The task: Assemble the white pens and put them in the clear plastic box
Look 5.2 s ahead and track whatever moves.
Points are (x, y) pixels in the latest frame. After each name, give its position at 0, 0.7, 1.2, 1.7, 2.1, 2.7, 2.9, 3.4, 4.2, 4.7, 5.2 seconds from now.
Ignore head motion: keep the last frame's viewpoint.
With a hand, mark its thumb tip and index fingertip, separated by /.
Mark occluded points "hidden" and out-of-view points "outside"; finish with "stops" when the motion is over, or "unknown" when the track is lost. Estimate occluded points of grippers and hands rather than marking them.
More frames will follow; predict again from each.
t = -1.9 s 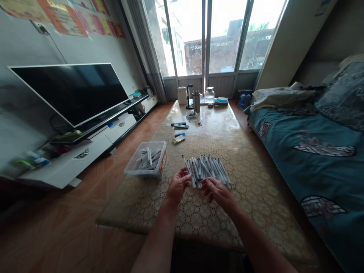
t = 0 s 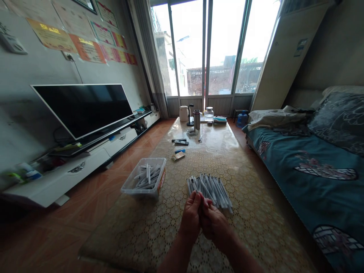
white pen: (201, 199) (206, 199) (200, 207) (198, 192) (198, 192) (196, 191) (197, 191) (195, 190) (190, 189) (168, 182) (193, 193)
left hand: (199, 195)/(200, 198) (204, 201)/(205, 194) (203, 200)/(208, 199) (197, 189)/(201, 190) (198, 189)/(201, 191) (196, 188)/(199, 190) (197, 188)/(199, 190) (195, 187)/(198, 191) (188, 185)/(192, 189) (171, 181)/(174, 180) (199, 193)/(197, 189)
right hand: (202, 203)/(200, 208) (219, 190)/(217, 198) (216, 191)/(222, 205) (213, 193)/(216, 198) (212, 192)/(216, 204) (212, 195)/(211, 195) (211, 194)/(213, 204) (209, 198)/(210, 198) (207, 201)/(205, 202) (218, 212)/(223, 217) (207, 205)/(207, 205)

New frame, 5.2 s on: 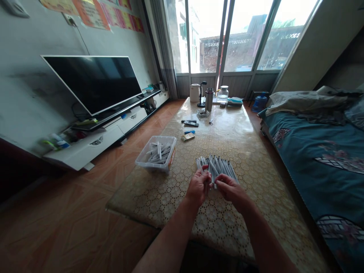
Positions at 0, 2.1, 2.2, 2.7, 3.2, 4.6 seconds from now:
white pen: (202, 171) (165, 147) hidden hidden hidden hidden
white pen: hidden hidden hidden (215, 168) (206, 171) (211, 180)
left hand: (209, 171)/(207, 168) (170, 148)/(167, 143) (186, 163)/(184, 157) (207, 175)/(206, 172) (210, 174)/(207, 170) (211, 172)/(215, 179)
right hand: (216, 183)/(216, 183) (228, 178)/(227, 173) (229, 178)/(227, 173) (222, 180)/(220, 177) (215, 181)/(215, 182) (212, 178)/(207, 180)

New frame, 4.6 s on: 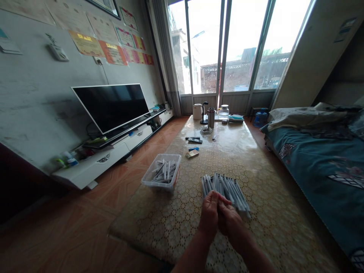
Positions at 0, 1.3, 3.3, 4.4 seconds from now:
white pen: (218, 201) (211, 202) (212, 191) (211, 191)
left hand: (217, 192)/(222, 200) (209, 188)/(213, 195) (216, 190)/(216, 192) (214, 188)/(214, 192)
right hand: (218, 199)/(214, 201) (214, 202)/(209, 211) (225, 197)/(227, 208) (224, 196)/(221, 207)

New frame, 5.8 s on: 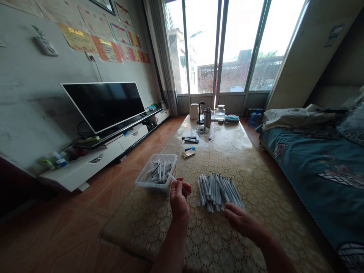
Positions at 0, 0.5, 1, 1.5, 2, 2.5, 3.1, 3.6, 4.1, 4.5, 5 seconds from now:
clear plastic box: (157, 173) (157, 173) (157, 173) (157, 173) (157, 173) (157, 172) (152, 182) stops
white pen: (175, 180) (203, 193) (218, 214) (204, 196) (163, 167) hidden hidden hidden hidden hidden hidden
white pen: hidden hidden hidden hidden hidden hidden (218, 181) (211, 195) (208, 184) (208, 183) (211, 185)
left hand: (182, 181)/(183, 181) (204, 187)/(206, 191) (215, 198)/(221, 201) (207, 193)/(207, 191) (166, 163)/(166, 161) (170, 184)/(168, 179) (171, 195)/(171, 185) (213, 189)/(213, 191) (209, 179)/(209, 182) (211, 179)/(210, 182) (214, 181)/(216, 183)
right hand: (221, 210)/(227, 216) (212, 205)/(211, 210) unknown

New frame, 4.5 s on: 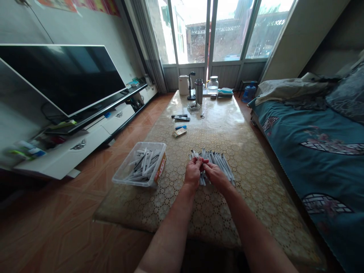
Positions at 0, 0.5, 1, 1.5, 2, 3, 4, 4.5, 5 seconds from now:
white pen: (200, 161) (203, 162) (202, 162) (207, 166) (206, 163) (197, 159) (195, 159) (195, 159) (183, 156)
left hand: (203, 157)/(202, 160) (206, 158)/(208, 160) (205, 157)/(206, 161) (205, 162)/(208, 163) (208, 166)/(211, 161) (198, 156)/(200, 158) (198, 156)/(198, 159) (197, 156)/(197, 159) (182, 152)/(186, 156)
right hand: (201, 163)/(200, 167) (204, 165)/(207, 172) (203, 164)/(202, 169) (216, 164)/(215, 166) (220, 157)/(222, 168) (209, 165)/(212, 168) (209, 163)/(208, 165) (208, 162)/(206, 168) (207, 169)/(205, 167)

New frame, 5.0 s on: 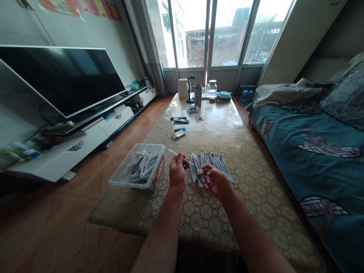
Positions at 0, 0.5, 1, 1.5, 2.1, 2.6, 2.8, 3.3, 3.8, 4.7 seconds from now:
white pen: (182, 158) (169, 158) (197, 163) (205, 172) (203, 179) (157, 162) (137, 154) hidden hidden hidden
white pen: hidden hidden hidden hidden hidden hidden hidden (217, 165) (204, 161) (200, 162)
left hand: (181, 153)/(185, 158) (175, 156)/(175, 157) (198, 161)/(199, 163) (204, 166)/(204, 165) (204, 168)/(206, 167) unknown
right hand: (205, 171)/(204, 168) (210, 179)/(215, 182) (204, 170)/(204, 171) (217, 173)/(215, 165) (223, 156)/(214, 160) (220, 170)/(218, 170) (219, 172)/(218, 171) (216, 174)/(219, 174) (211, 173)/(212, 175) (201, 168)/(199, 171)

